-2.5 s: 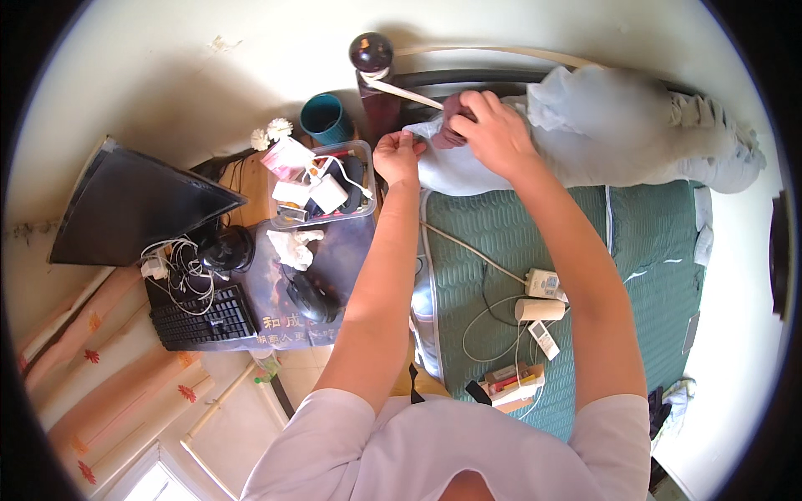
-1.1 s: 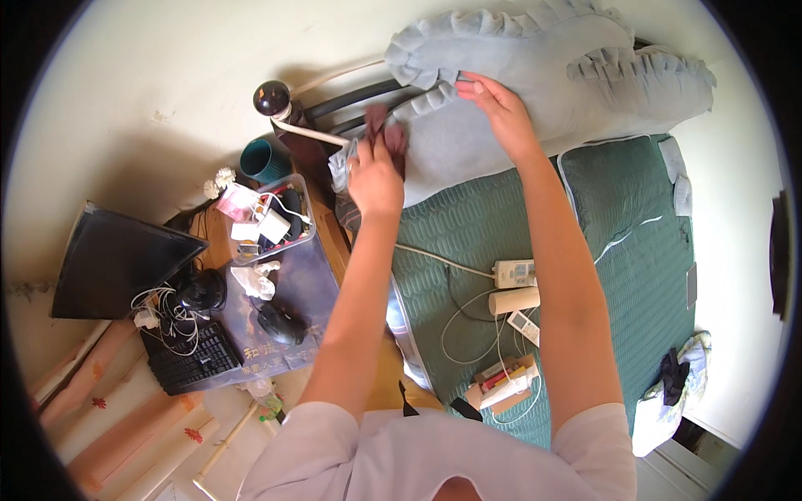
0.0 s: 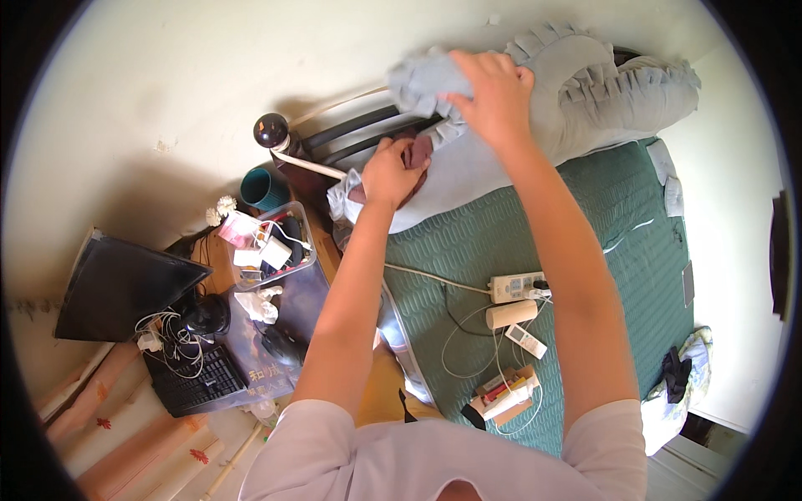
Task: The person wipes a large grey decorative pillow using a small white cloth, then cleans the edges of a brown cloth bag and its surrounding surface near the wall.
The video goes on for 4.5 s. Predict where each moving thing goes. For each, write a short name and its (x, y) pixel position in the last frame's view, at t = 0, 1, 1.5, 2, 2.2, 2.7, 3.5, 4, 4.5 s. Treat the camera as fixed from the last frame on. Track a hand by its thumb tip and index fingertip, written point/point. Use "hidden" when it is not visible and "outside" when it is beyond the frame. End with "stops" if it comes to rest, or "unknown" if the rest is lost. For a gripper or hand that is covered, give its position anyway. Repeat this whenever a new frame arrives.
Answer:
brown cloth: (416, 153) (448, 157) (493, 123) (501, 93) (482, 131) (501, 119) (438, 135) (494, 101) (448, 115)
large grey ruffled pillow: (539, 125) (541, 135) (548, 146) (550, 147) (552, 155) (558, 158) (559, 162) (561, 167) (563, 160)
left hand: (426, 163)/(409, 144) (443, 174)/(439, 145) (486, 141)/(479, 120) (511, 100)/(491, 88) (480, 145)/(466, 129) (506, 128)/(494, 100) (408, 115)/(432, 106) (496, 92)/(493, 88) (421, 99)/(449, 85)
right hand: (452, 87)/(465, 55) (487, 62)/(498, 65) (514, 73)/(517, 73) (516, 73)/(518, 69) (515, 86)/(521, 83) (519, 83)/(522, 79) (522, 91)/(522, 85) (521, 102)/(520, 94) (529, 102)/(525, 91)

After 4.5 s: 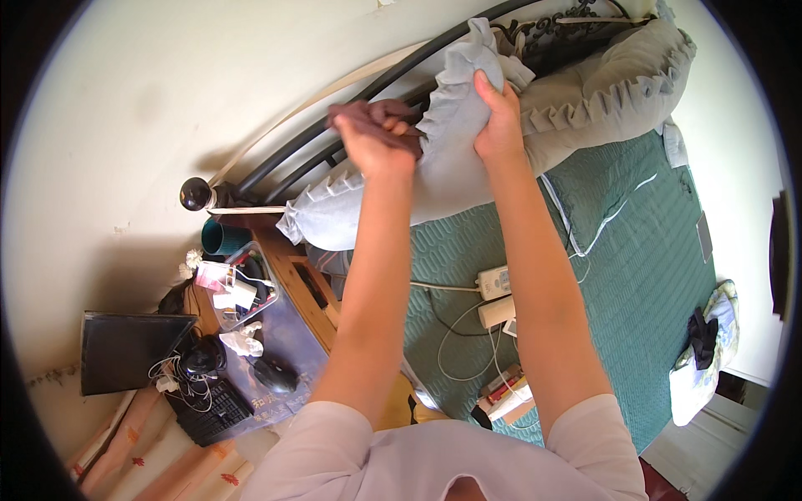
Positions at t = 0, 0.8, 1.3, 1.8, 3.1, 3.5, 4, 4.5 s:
brown cloth: (376, 123) (410, 156) (356, 175) (347, 182) (339, 192) (420, 175) (442, 147) (451, 156)
large grey ruffled pillow: (520, 140) (523, 145) (486, 154) (488, 155) (509, 151) (505, 157) (517, 151) (520, 151)
left hand: (342, 114)/(369, 91) (433, 161)/(431, 130) (372, 191)/(366, 167) (360, 197)/(347, 166) (343, 211)/(331, 193) (406, 204)/(410, 175) (457, 173)/(460, 150) (439, 182)/(443, 148)
right hand: (460, 82)/(459, 69) (476, 77)/(476, 69) (474, 77)/(477, 67) (472, 82)/(478, 73) (522, 89)/(505, 77) (522, 95)/(503, 86) (483, 61)/(473, 89) (475, 61)/(467, 90)

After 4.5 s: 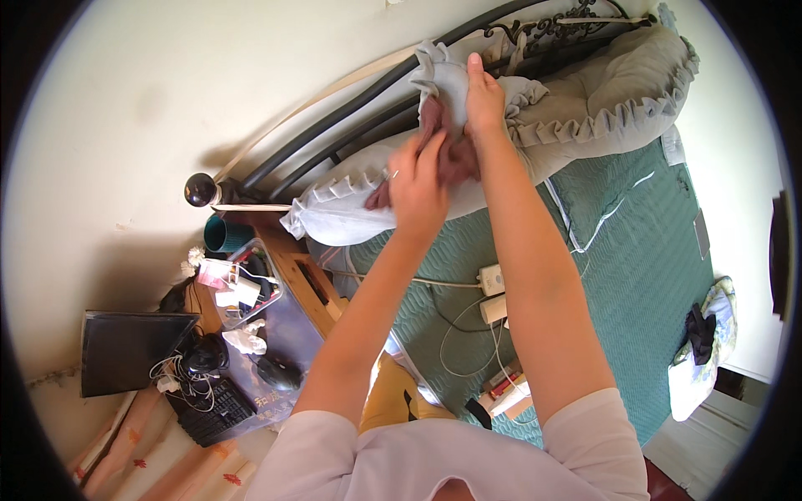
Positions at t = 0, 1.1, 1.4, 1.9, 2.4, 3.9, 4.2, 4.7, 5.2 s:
brown cloth: (445, 150) (402, 200) (401, 89) (398, 125) (308, 186) (504, 382) (485, 363) (498, 356) (505, 303)
large grey ruffled pillow: (514, 144) (534, 152) (532, 145) (530, 149) (485, 151) (519, 96) (521, 93) (497, 92) (480, 98)
left hand: (433, 177)/(437, 142) (381, 189)/(376, 157) (425, 99)/(406, 79) (407, 138)/(402, 118) (316, 199)/(305, 174) (458, 73)/(466, 33) (500, 36)/(508, 3) (448, 68)/(456, 32) (426, 45)/(451, 35)
right hand: (468, 54)/(459, 84) (429, 118)/(453, 76) (445, 102)/(452, 96) (502, 81)/(488, 81) (484, 63)/(475, 66) (518, 374)/(512, 365) (504, 359)/(498, 353) (507, 351)/(501, 343) (512, 303)/(506, 294)

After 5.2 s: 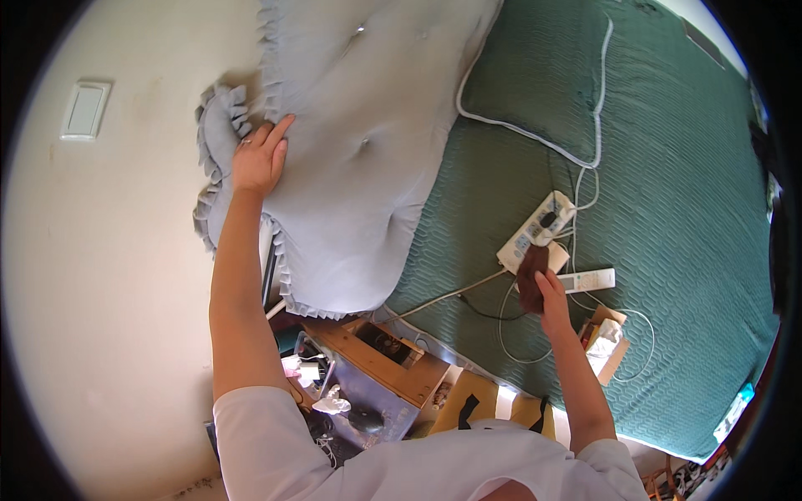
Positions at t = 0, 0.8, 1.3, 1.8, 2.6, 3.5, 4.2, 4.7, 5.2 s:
brown cloth: (531, 276) (393, 236) (453, 182) (446, 146) (431, 98) (408, 123) (420, 145) (402, 130) (324, 119)
right hand: (537, 272)/(529, 265) (392, 239)/(389, 232) (451, 175)/(455, 169) (444, 153)/(446, 145) (428, 99)/(432, 87) (402, 138)/(405, 128) (421, 159)/(423, 149) (404, 144)/(401, 129) (337, 138)/(328, 125)

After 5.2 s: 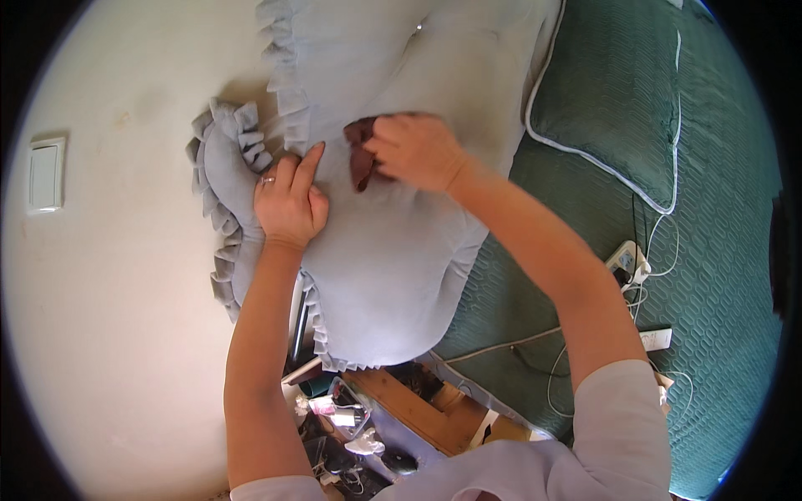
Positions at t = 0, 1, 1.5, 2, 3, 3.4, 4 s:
brown cloth: (363, 148) (427, 104) (453, 93) (501, 83) (480, 86) (356, 154) (371, 175)
large grey ruffled pillow: (401, 169) (392, 161) (397, 152) (400, 149) (405, 143) (395, 154) (391, 162)
left hand: (309, 191)/(316, 150) (311, 188)/(317, 153) (312, 189)/(318, 154) (313, 190)/(318, 154) (309, 189)/(315, 154) (307, 189)/(312, 153) (304, 189)/(303, 164)
right hand: (381, 174)/(370, 157) (422, 120)/(418, 101) (439, 113)/(440, 92) (486, 87)/(501, 89) (489, 92)/(489, 70) (384, 145)/(366, 127) (396, 172)/(386, 153)

